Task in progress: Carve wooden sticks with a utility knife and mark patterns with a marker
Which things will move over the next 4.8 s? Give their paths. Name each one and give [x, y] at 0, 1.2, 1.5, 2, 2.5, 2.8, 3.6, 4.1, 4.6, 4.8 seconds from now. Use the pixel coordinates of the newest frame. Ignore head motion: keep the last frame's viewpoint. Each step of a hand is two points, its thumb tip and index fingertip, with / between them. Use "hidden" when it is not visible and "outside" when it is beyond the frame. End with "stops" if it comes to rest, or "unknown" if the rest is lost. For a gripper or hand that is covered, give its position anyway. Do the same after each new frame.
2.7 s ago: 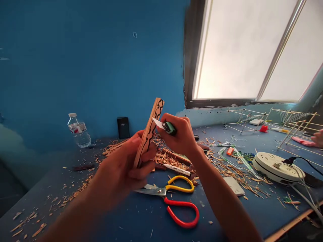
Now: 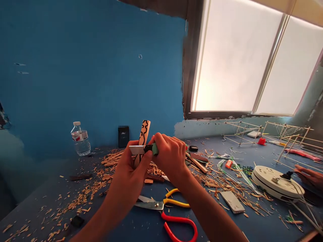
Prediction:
wooden stick with black marker patterns: [141, 145] [151, 151] [152, 163] [140, 157] [142, 154] [140, 156] [139, 160] [138, 156] [137, 154] [130, 154]
green and black utility knife: [153, 149] [167, 143] [174, 136] [161, 146] [157, 148] [154, 149] [155, 153] [151, 147] [155, 145] [162, 142]
left hand: [158, 149]/[147, 148] [157, 152]/[152, 153] [157, 155]/[158, 157] [157, 153]/[147, 149] [151, 152]/[147, 150] [151, 149]/[145, 149] [155, 157]/[148, 153] [150, 148]/[147, 149] [154, 149]/[143, 147] [140, 144]/[137, 145]
right hand: [153, 143]/[154, 146] [154, 146]/[161, 150] [161, 138]/[164, 140] [156, 150]/[161, 151] [154, 150]/[157, 150] [150, 152]/[154, 152] [149, 155]/[157, 156] [153, 148]/[154, 150] [149, 149]/[155, 151] [150, 149]/[158, 145]

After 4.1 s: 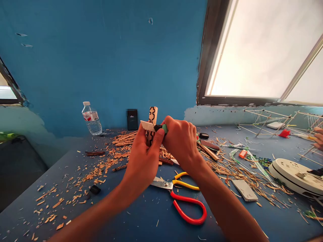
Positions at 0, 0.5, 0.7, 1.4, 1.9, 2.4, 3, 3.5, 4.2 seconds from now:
wooden stick with black marker patterns: [150, 136] [149, 134] [141, 132] [133, 138] [127, 148] [131, 155] [156, 162] [160, 167] [143, 150]
green and black utility knife: [163, 128] [168, 126] [178, 123] [184, 121] [171, 134] [162, 136] [179, 109] [197, 114] [180, 119]
left hand: [164, 128]/[159, 130] [169, 130]/[155, 127] [154, 123]/[149, 124] [149, 130]/[152, 117] [167, 155]/[143, 141] [173, 156]/[148, 150] [178, 142]/[164, 157] [179, 152]/[177, 157] [158, 139]/[154, 139]
right hand: [164, 129]/[165, 132] [160, 131]/[167, 133] [164, 130]/[172, 125] [177, 119]/[172, 122] [157, 141]/[166, 140] [164, 136]/[165, 145] [182, 108]/[179, 119] [195, 108]/[202, 120] [177, 116]/[186, 125]

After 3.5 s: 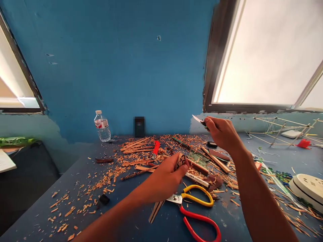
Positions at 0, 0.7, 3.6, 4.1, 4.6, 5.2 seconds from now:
wooden stick with black marker patterns: [172, 180] [153, 161] hidden [163, 157] [147, 159] [151, 188]
green and black utility knife: [207, 125] [189, 130] hidden hidden hidden [175, 165]
left hand: [190, 165]/[188, 170] [169, 149]/[163, 150] [134, 135]/[132, 133] [160, 154]/[164, 160] [151, 150]/[152, 154] [166, 172]/[164, 174]
right hand: [205, 120]/[213, 131] [186, 126]/[195, 136] unknown

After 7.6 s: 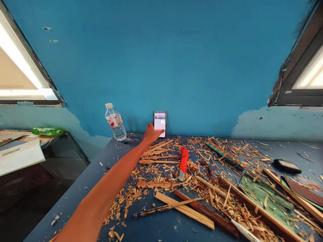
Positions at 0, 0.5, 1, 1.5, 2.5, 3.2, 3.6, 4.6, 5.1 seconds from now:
left hand: [160, 128]/[156, 125] [164, 121]/[158, 119] [179, 133]/[173, 130] unknown

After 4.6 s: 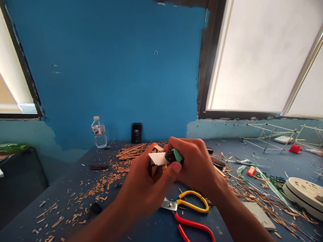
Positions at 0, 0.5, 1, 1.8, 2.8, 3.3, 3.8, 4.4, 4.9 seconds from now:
wooden stick with black marker patterns: [153, 168] [152, 166] [153, 167] [147, 181] [150, 182] [158, 177] [154, 170] [154, 168] [153, 163]
green and black utility knife: [175, 157] [172, 156] [173, 156] [177, 150] [169, 151] [190, 143] [183, 158] [177, 160] [174, 153]
left hand: [179, 161]/[166, 167] [174, 156]/[167, 165] [172, 157]/[165, 168] [165, 152]/[161, 155] [165, 146]/[158, 160] [174, 155]/[168, 167] [182, 163]/[173, 163] [175, 161]/[165, 163] [166, 151]/[161, 161]
right hand: [173, 160]/[175, 159] [170, 161]/[174, 159] [167, 159]/[171, 159] [168, 147]/[174, 150] [167, 147]/[168, 148] [179, 135]/[188, 141] [177, 159]/[181, 157] [172, 160]/[180, 158] [169, 151]/[171, 154]

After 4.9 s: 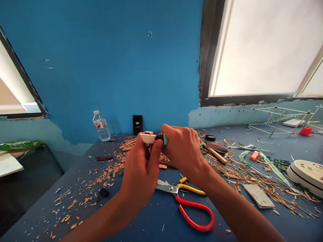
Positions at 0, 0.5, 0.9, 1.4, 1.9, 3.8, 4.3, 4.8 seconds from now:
wooden stick with black marker patterns: [148, 151] [156, 158] [147, 156] [144, 156] [148, 169] [140, 200] stops
green and black utility knife: [163, 139] hidden [164, 144] [153, 143] [183, 148] [178, 167] [178, 167] hidden
left hand: [160, 138]/[156, 148] [183, 155]/[162, 166] [178, 154]/[164, 156] [167, 138]/[159, 152] [155, 169]/[154, 175] unknown
right hand: [166, 139]/[168, 141] [180, 124]/[191, 128] [172, 150]/[177, 146] [164, 144]/[167, 144] [181, 145]/[183, 140] [92, 158]/[68, 139] [151, 122]/[138, 115] [177, 175]/[167, 169]

